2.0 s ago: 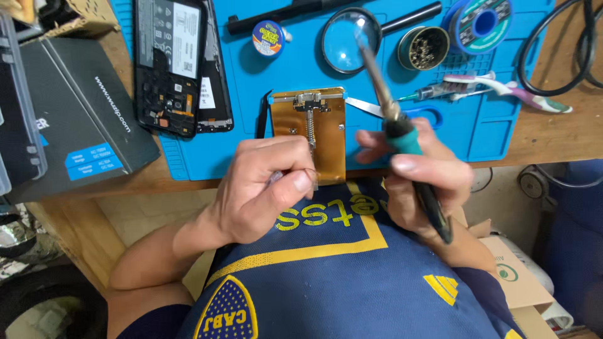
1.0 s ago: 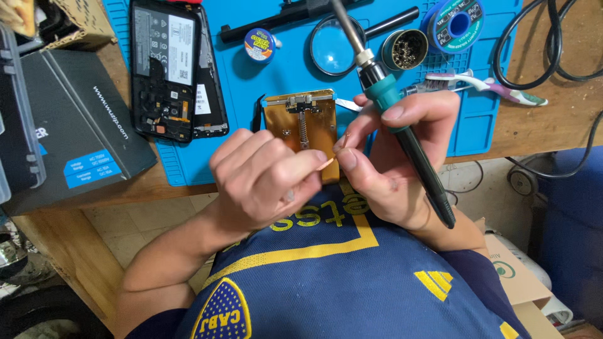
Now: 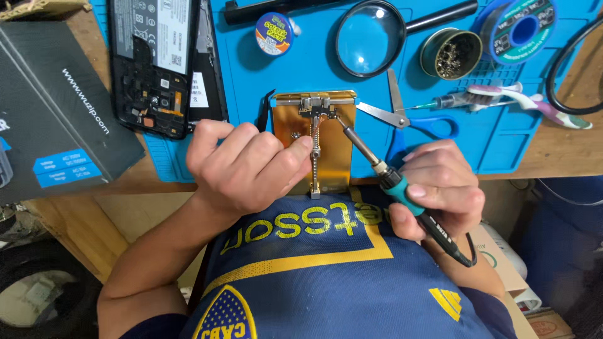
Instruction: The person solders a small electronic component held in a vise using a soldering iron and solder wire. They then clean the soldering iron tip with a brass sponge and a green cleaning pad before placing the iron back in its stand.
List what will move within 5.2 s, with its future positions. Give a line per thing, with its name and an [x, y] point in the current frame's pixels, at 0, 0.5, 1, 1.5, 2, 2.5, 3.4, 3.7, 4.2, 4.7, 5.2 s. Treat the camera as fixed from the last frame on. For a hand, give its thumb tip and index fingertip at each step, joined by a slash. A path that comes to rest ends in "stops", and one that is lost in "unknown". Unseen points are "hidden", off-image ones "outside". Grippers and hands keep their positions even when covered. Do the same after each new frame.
soldering iron with teal and black handle: [393, 183] [375, 179] [374, 176] [373, 176] [371, 173] [388, 183] [379, 178] [378, 178] [374, 176] stops
left hand: [306, 136]/[302, 143] [306, 134]/[303, 138] [305, 133]/[302, 139] [304, 127]/[300, 141] [309, 123]/[291, 148] [306, 124]/[291, 146] [305, 123]/[289, 147] [303, 123]/[282, 151] [302, 124]/[292, 144] [298, 123]/[295, 143] [296, 123]/[298, 141]
right hand: [395, 205]/[413, 193] [384, 203]/[399, 189] [381, 198]/[395, 185] [379, 197]/[393, 186] [377, 193]/[393, 186] [396, 208]/[408, 191] [388, 201]/[407, 186] [387, 199]/[404, 186] [385, 199]/[399, 186] [387, 200]/[400, 187] [382, 195]/[397, 185]

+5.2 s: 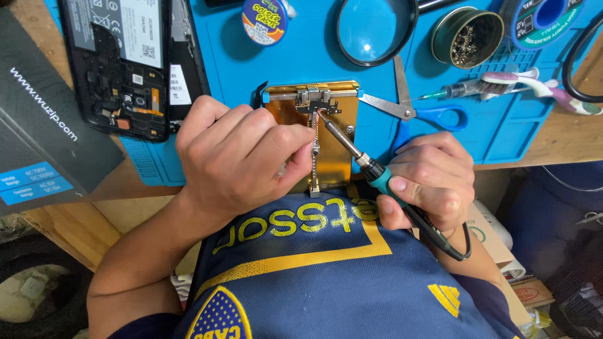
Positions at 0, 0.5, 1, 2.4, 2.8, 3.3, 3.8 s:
left hand: [292, 123]/[294, 142] [303, 124]/[302, 138] [301, 124]/[301, 138] [298, 123]/[299, 141] [292, 124]/[294, 145] [305, 123]/[297, 141] [307, 121]/[297, 140]

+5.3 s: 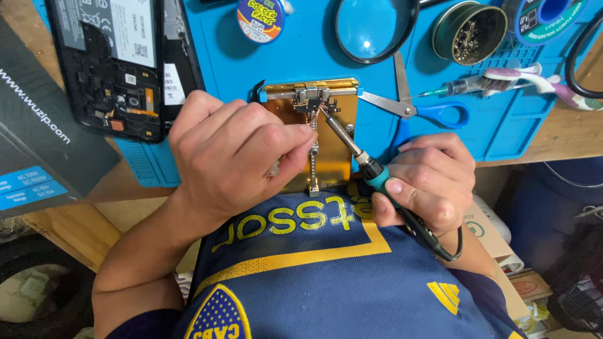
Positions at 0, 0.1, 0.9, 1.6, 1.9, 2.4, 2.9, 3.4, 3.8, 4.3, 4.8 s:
soldering iron with teal and black handle: [374, 173] [380, 175] [385, 178] [382, 180] [379, 177] [375, 174] [376, 175] [379, 176] [382, 177] [396, 182] [410, 187]
copper desoldering braid: [315, 118] [317, 118] [321, 124] [313, 121] [313, 121] [314, 120] [310, 123] [308, 125] [309, 126] [315, 128] [314, 134]
left hand: [308, 120]/[296, 137] [308, 120]/[295, 138] [310, 129]/[306, 139] [292, 122]/[298, 137] [290, 121]/[298, 137] [291, 121]/[299, 136] [285, 121]/[295, 137] [296, 125]/[301, 141] [294, 123]/[300, 139] [289, 126]/[298, 145] [296, 128]/[301, 135]
right hand: [379, 195]/[398, 190] [384, 194]/[403, 191] [390, 199]/[411, 191] [391, 207]/[406, 193] [388, 201]/[404, 189] [385, 194]/[403, 188] [383, 193]/[401, 190] [385, 196]/[404, 192] [386, 197]/[405, 192] [402, 207]/[422, 195] [425, 215]/[448, 200]

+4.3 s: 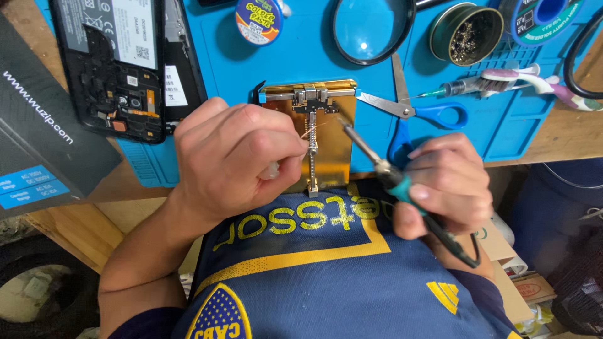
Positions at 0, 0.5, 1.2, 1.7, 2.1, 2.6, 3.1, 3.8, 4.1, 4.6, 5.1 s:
soldering iron with teal and black handle: [396, 182] [410, 186] [415, 190] [399, 185] [393, 183] [386, 179] [388, 181] [383, 177] [389, 183] [382, 180] [384, 184]
copper desoldering braid: [314, 128] [313, 134] [323, 146] [323, 123] [320, 115] [322, 117] stops
left hand: [289, 127]/[297, 144] [295, 128]/[300, 135] [301, 132]/[309, 146] [308, 136]/[302, 138] [312, 130]/[298, 131] [311, 134]/[304, 128] [312, 131]/[301, 132] [309, 124]/[309, 131] [316, 124]/[310, 125] stops
right hand: [401, 207]/[421, 194] [424, 214]/[447, 199] [426, 217]/[449, 202] [411, 213]/[425, 198] [399, 207]/[415, 194] [397, 205]/[412, 191] [396, 204]/[413, 193] [389, 200]/[406, 192] [394, 207]/[412, 198] [389, 205]/[406, 196] [392, 209]/[409, 199]

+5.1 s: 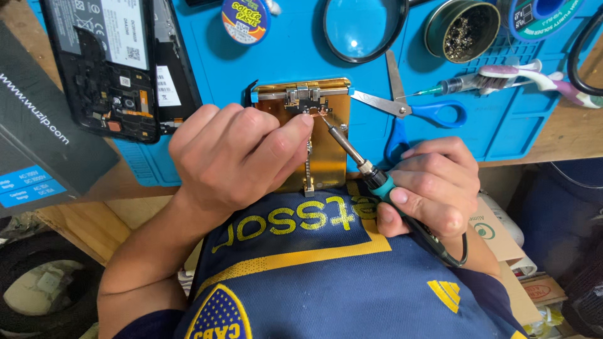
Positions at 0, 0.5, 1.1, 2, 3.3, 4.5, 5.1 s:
soldering iron with teal and black handle: [379, 183] [372, 177] [371, 176] [396, 183] [385, 179] [376, 175] [376, 176]
copper desoldering braid: [317, 115] [313, 113] [305, 111] [305, 115] [310, 112] [310, 121] [310, 123]
left hand: [304, 125]/[305, 122] [304, 124]/[306, 122] [292, 116]/[295, 118] [288, 116]/[297, 122] [282, 133]/[305, 142] [297, 135]/[312, 144] [292, 131]/[308, 143]
right hand: [386, 209]/[404, 199] [378, 202]/[392, 195] [374, 200]/[391, 197] [403, 212]/[424, 198] [395, 205]/[410, 192] [384, 199]/[400, 193] [383, 198]/[400, 193]

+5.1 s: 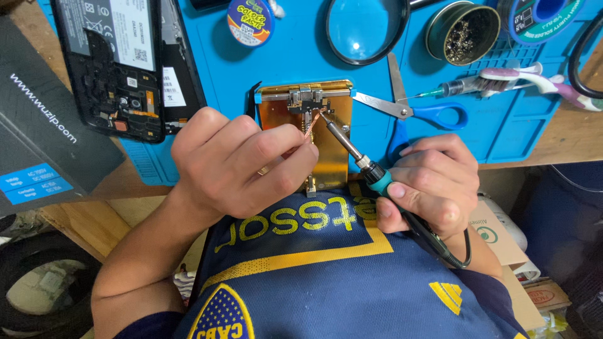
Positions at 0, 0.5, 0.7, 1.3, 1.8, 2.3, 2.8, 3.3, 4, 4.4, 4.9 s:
copper desoldering braid: [312, 123] [311, 124] [311, 124] [309, 124] [310, 121] [305, 116] [304, 113] [307, 111] [302, 116] [303, 116] [304, 121]
left hand: [294, 131]/[309, 143] [298, 132]/[308, 143] [296, 132]/[309, 142] [296, 132]/[308, 141] [289, 127]/[303, 134] [297, 127]/[304, 132] [293, 125]/[302, 127] [293, 125]/[302, 130] [288, 127]/[303, 130] [287, 128]/[303, 130] [282, 127]/[303, 133]
right hand: [384, 199]/[400, 194] [384, 199]/[402, 195] [385, 201]/[401, 195] [383, 200]/[400, 196] [395, 204]/[414, 196] [395, 208]/[415, 196] [391, 206]/[408, 194] [387, 203]/[404, 193] [379, 196]/[398, 191] stops

